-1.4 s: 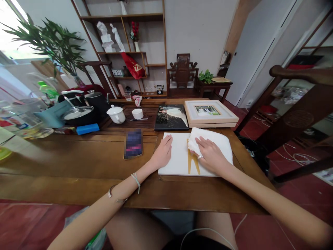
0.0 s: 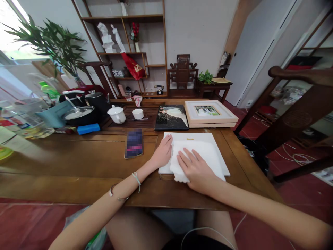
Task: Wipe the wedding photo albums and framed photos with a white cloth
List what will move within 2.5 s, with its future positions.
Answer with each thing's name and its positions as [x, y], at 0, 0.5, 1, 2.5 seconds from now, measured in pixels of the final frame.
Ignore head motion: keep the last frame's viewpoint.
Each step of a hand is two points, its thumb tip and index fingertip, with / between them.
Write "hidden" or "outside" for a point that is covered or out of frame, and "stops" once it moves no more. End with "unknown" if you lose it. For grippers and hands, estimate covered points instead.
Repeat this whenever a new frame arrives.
white cloth: [197, 161] [190, 171] [193, 141] [187, 146]
right hand: [186, 177]/[177, 157] [174, 182]/[169, 164] [184, 150]/[179, 141] [179, 156]/[176, 151]

